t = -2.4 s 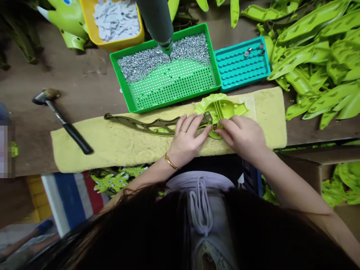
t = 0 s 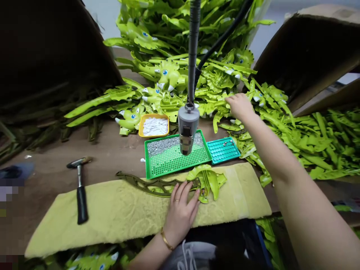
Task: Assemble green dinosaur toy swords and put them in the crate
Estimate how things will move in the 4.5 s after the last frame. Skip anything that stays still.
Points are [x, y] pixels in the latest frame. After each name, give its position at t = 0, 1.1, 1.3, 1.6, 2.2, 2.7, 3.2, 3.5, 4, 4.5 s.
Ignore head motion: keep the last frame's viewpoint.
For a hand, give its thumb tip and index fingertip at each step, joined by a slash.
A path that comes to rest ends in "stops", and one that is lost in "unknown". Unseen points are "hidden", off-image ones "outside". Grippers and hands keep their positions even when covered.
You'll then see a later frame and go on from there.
green dinosaur head shell with blue eye: hidden [213, 224] [218, 205] [204, 182] [203, 183] [207, 182] [211, 189] [210, 185] [193, 199] [203, 196]
olive openwork blade: [157, 187] [161, 189] [161, 189] [161, 189] [161, 189] [144, 186] [129, 220] [125, 219] [143, 202] [140, 210]
left hand: [197, 199]/[201, 191] [215, 246]/[218, 225] [178, 216]/[184, 213] [160, 205]/[161, 204] [163, 200]/[163, 199] [161, 194]/[155, 195] [179, 203]/[182, 187] [176, 200]/[177, 188] [147, 218]/[159, 209] [208, 191]/[202, 175]
right hand: [232, 105]/[226, 102] [229, 230]/[217, 204] [228, 213]/[219, 189] [216, 189]/[208, 170] [215, 191]/[208, 170] [227, 168]/[227, 179] [226, 193]/[221, 180] [226, 181]/[223, 175] [239, 132]/[236, 128] outside

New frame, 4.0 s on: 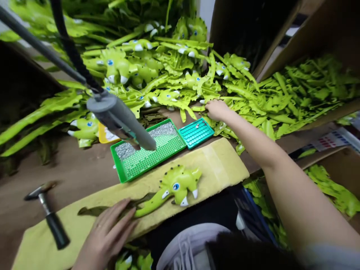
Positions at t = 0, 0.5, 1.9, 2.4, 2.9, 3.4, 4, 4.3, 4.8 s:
green dinosaur head shell with blue eye: [175, 187] [182, 182] [188, 174] [188, 171] [183, 171] [182, 170] [179, 170] [178, 172] [178, 176]
olive openwork blade: [121, 207] [110, 217] [122, 195] [114, 202] [101, 200] [94, 202] [90, 217] [87, 226] hidden
olive openwork blade: hidden [305, 22] [243, 114] [244, 123] [224, 129] [219, 127] [218, 105] [215, 106] [222, 111]
olive handle cover: hidden hidden hidden hidden hidden hidden [206, 151] [199, 148] [198, 160]
left hand: [129, 220]/[138, 209] [185, 176]/[177, 164] [196, 181]/[186, 164] [193, 177]/[188, 160] [190, 173]/[188, 160] [191, 172]/[190, 158] [192, 164]/[189, 151] [192, 165]/[188, 151] [194, 177]/[185, 154]
right hand: [209, 111]/[206, 108] outside [203, 163]/[197, 158] [198, 173]/[193, 161] [216, 98]/[220, 96] [209, 99]/[212, 95] [207, 154]/[210, 141] [195, 155]/[194, 142] [186, 169]/[186, 160]

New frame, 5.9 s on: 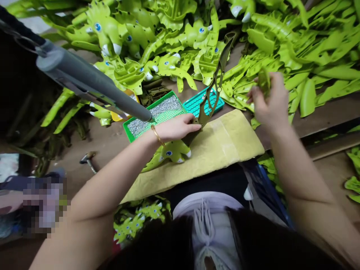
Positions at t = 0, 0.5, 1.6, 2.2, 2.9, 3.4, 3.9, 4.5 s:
green dinosaur head shell with blue eye: [171, 151] [179, 159] [163, 156] [160, 155] [159, 169] [170, 169] [170, 169] [176, 167]
olive openwork blade: hidden [134, 175] [125, 172] [119, 174] [110, 175] [124, 170] [126, 171] [142, 167]
olive openwork blade: [217, 81] [221, 97] [219, 95] [206, 100] [211, 124] [219, 122] [218, 122] [218, 115]
olive handle cover: [191, 135] hidden hidden hidden hidden [191, 156] [188, 159] [188, 158]
small green curved cover: [263, 81] [218, 112] [212, 112] [201, 114] [205, 134] hidden hidden hidden
small green curved cover: hidden hidden hidden hidden [279, 34] [212, 137] [204, 143] [210, 133]
left hand: [202, 126]/[196, 129] [207, 131]/[203, 113] [202, 135]/[196, 119] [196, 133]/[194, 126] [199, 150]/[201, 143] [205, 140]/[204, 146] [207, 151]/[205, 149] [207, 150]/[201, 145]
right hand: [246, 93]/[247, 87] [225, 104]/[215, 102] [202, 128]/[201, 127] [247, 84]/[242, 82] [281, 37]/[280, 21] [211, 142]/[211, 132] [203, 153]/[198, 141] [206, 140]/[204, 139]

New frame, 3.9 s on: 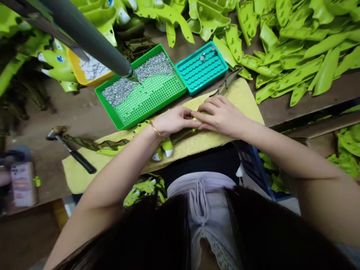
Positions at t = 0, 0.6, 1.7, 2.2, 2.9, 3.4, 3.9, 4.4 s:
green dinosaur head shell with blue eye: [160, 146] [167, 143] [171, 143] [133, 145] [121, 148] stops
olive openwork blade: [101, 146] [121, 140] hidden [85, 154] [43, 154] [45, 155] [55, 155] [40, 156]
olive openwork blade: [220, 90] [222, 79] [223, 65] [198, 109] [173, 121] [171, 123] [183, 111] [176, 114]
olive handle cover: [181, 135] [182, 133] hidden hidden [160, 135] [160, 136] [161, 134] hidden
small green curved cover: [201, 116] [210, 104] [212, 92] [193, 123] [174, 128] [174, 130] [180, 124] [176, 125]
grey hanging electric screwdriver: [84, 36] [84, 36] [84, 36] [84, 36] [99, 17] [87, 12] [193, 103] [113, 47]
left hand: [204, 125]/[201, 124] [205, 124]/[197, 119] [207, 114]/[198, 115] [189, 138]/[183, 124] [167, 141]/[167, 131] [166, 141]/[166, 131] [168, 140]/[169, 130] [167, 140]/[162, 133]
right hand: [200, 128]/[194, 114] [205, 110]/[201, 112] [193, 115]/[194, 128] [179, 95]/[192, 112] [70, 45]/[96, 41] [58, 31]/[76, 18] [178, 110]/[171, 77] [94, 36]/[78, 8]

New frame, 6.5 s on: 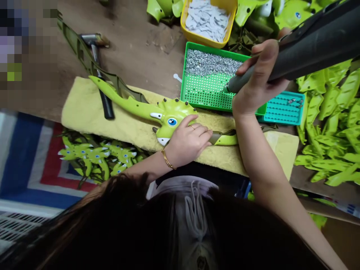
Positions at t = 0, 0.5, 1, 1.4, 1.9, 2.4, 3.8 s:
green dinosaur head shell with blue eye: [170, 120] [172, 120] [172, 120] [172, 121] [173, 122] [175, 124] [182, 124]
olive openwork blade: [100, 71] [107, 79] [101, 72] [94, 70] [93, 75] [87, 74] [103, 73]
olive openwork blade: [231, 133] [233, 133] [236, 134] [262, 130] hidden hidden hidden
olive handle cover: [213, 138] [213, 139] [214, 138] [205, 137] [200, 139] [199, 141] hidden
grey hanging electric screwdriver: [301, 49] [314, 135] [331, 91] [301, 32] hidden hidden hidden
left hand: [211, 141]/[212, 135] [210, 142]/[212, 135] [211, 142]/[212, 135] [159, 127]/[150, 120] [172, 134]/[160, 128] [173, 135]/[161, 131] [180, 136]/[169, 131]
right hand: [269, 51]/[282, 32] [304, 137]/[317, 101] [308, 85]/[322, 50] [253, 51]/[258, 27] unknown

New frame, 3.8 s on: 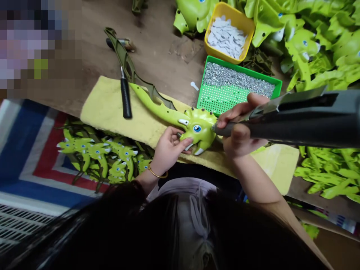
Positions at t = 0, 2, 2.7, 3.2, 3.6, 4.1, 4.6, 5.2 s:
green dinosaur head shell with blue eye: [197, 128] [202, 134] [203, 133] [202, 135] [195, 137] [204, 136] [203, 135] [202, 142]
olive openwork blade: [135, 76] [139, 86] [140, 83] [143, 85] [144, 89] [142, 88] [141, 85] [153, 93]
olive openwork blade: hidden hidden [272, 144] [265, 148] [261, 146] [272, 139] [274, 140] [269, 145]
small green curved cover: hidden hidden hidden [257, 154] [252, 153] [265, 145] [264, 147] [259, 153]
grey hanging electric screwdriver: hidden [279, 154] [302, 56] [252, 106] [275, 85] [293, 68] [281, 79] hidden
left hand: [196, 139]/[183, 133] [200, 156]/[190, 140] [197, 151]/[192, 139] [198, 151]/[193, 137] [198, 152]/[192, 141] [197, 155]/[191, 141] [171, 110]/[164, 108] [182, 116]/[173, 116]

